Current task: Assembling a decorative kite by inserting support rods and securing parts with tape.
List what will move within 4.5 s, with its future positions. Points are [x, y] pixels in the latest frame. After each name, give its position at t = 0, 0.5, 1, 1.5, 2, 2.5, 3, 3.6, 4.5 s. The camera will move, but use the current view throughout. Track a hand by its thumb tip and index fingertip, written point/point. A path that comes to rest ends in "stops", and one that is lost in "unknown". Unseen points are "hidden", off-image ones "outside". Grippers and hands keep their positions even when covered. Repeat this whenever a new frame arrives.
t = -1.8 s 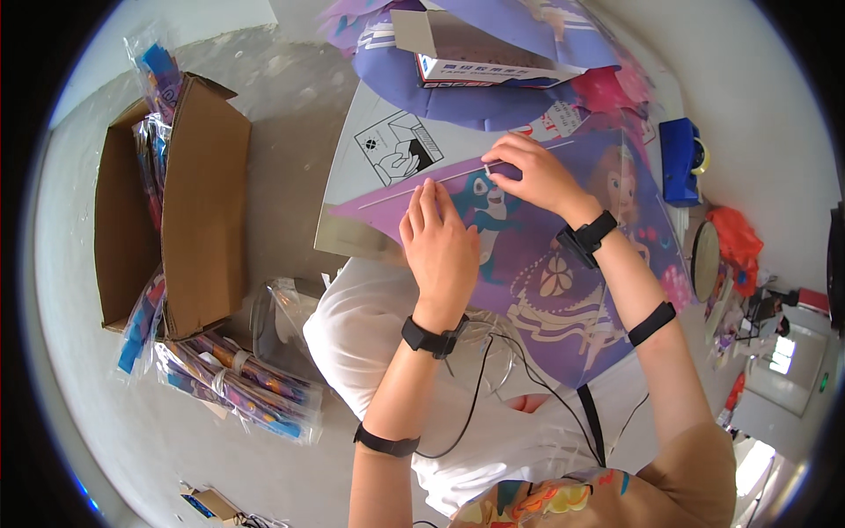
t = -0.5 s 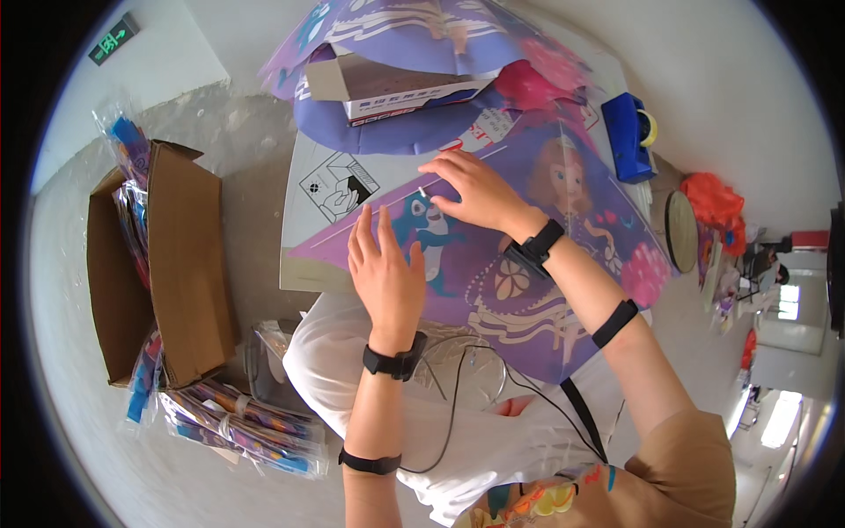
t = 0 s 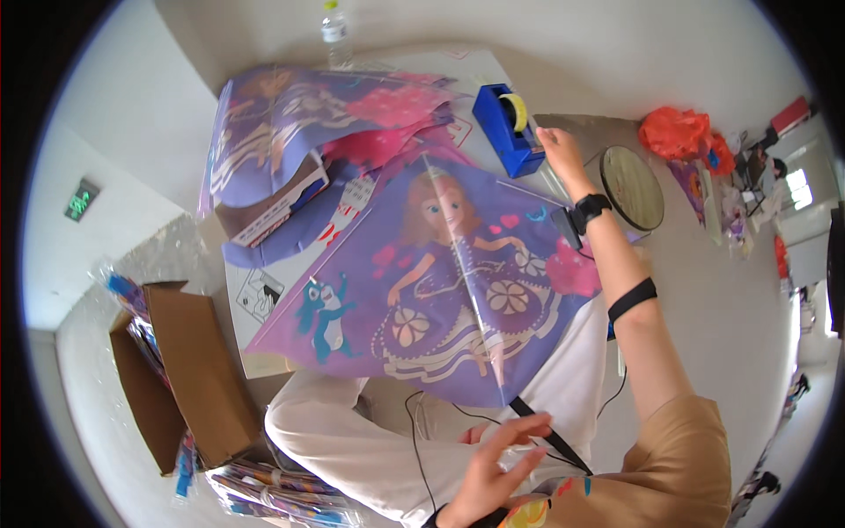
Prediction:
long strip of clear tape: hidden [520, 132] [556, 175] [570, 233] [552, 247] [550, 251] [439, 354] [307, 301] [321, 289]
left hand: [540, 448]/[542, 413] [553, 424]/[554, 398] [583, 459]/[595, 432] [612, 395]/[616, 369] [515, 180]/[513, 183] [510, 170]/[505, 176] [281, 406]/[269, 385] [246, 370]/[250, 370] [264, 353]/[268, 355]
right hand: [532, 130]/[539, 134] [523, 128]/[521, 136] [582, 225]/[578, 235] [606, 315]/[601, 318] [592, 323]/[591, 327] [588, 329]/[589, 330] [580, 302]/[580, 298] [383, 213]/[386, 211] [387, 205]/[391, 194]

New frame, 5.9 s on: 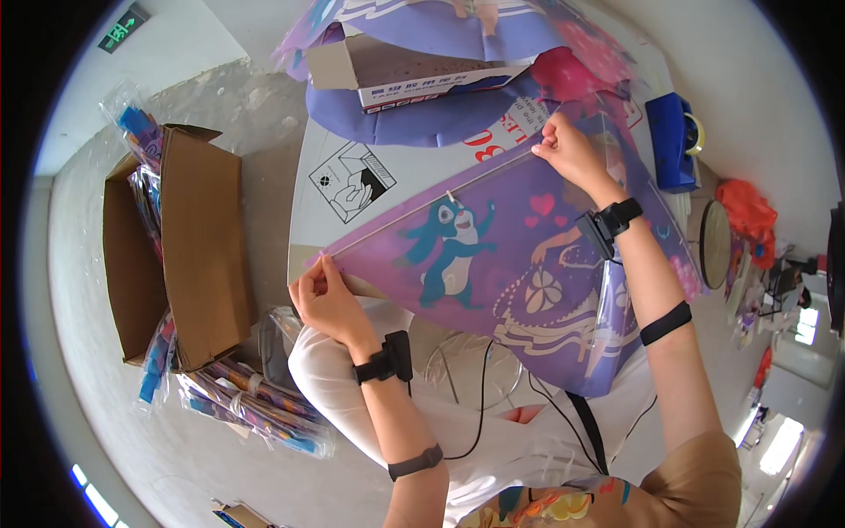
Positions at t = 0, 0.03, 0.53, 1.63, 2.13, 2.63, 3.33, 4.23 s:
left hand: [327, 258]/[326, 265] [327, 258]/[326, 264] [327, 257]/[313, 257] [419, 264]/[387, 227] [408, 251]/[373, 215] [456, 242]/[425, 200] [518, 217]/[513, 170] [510, 221]/[506, 172]
right hand: [535, 147]/[548, 134] [534, 147]/[548, 134] [534, 145]/[552, 133] [437, 189]/[431, 181] [495, 156]/[488, 150] [522, 142]/[514, 138] [708, 173]/[703, 174] [687, 187]/[684, 192]

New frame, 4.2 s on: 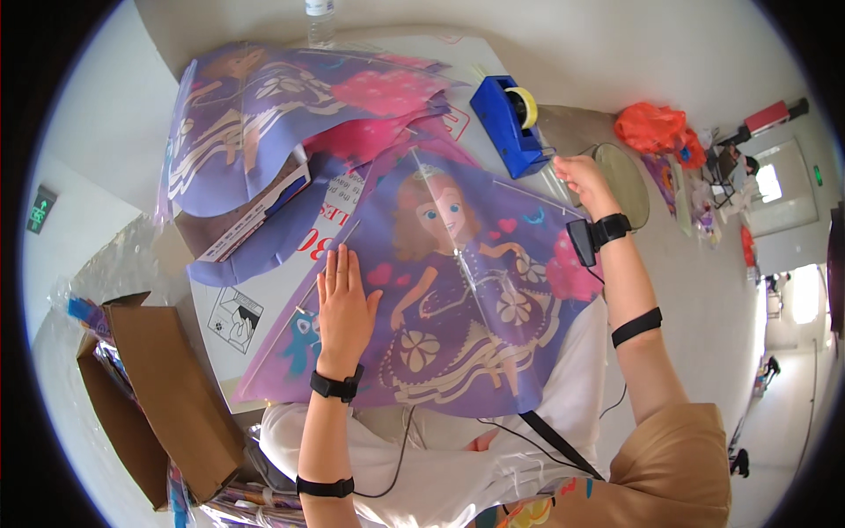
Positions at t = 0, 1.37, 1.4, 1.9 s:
short strip of clear tape: [545, 147] [360, 204] [360, 205] [372, 195]
right hand: [552, 157]/[553, 164] [369, 209]/[363, 198] [368, 209]/[363, 198] [374, 198]/[378, 170]

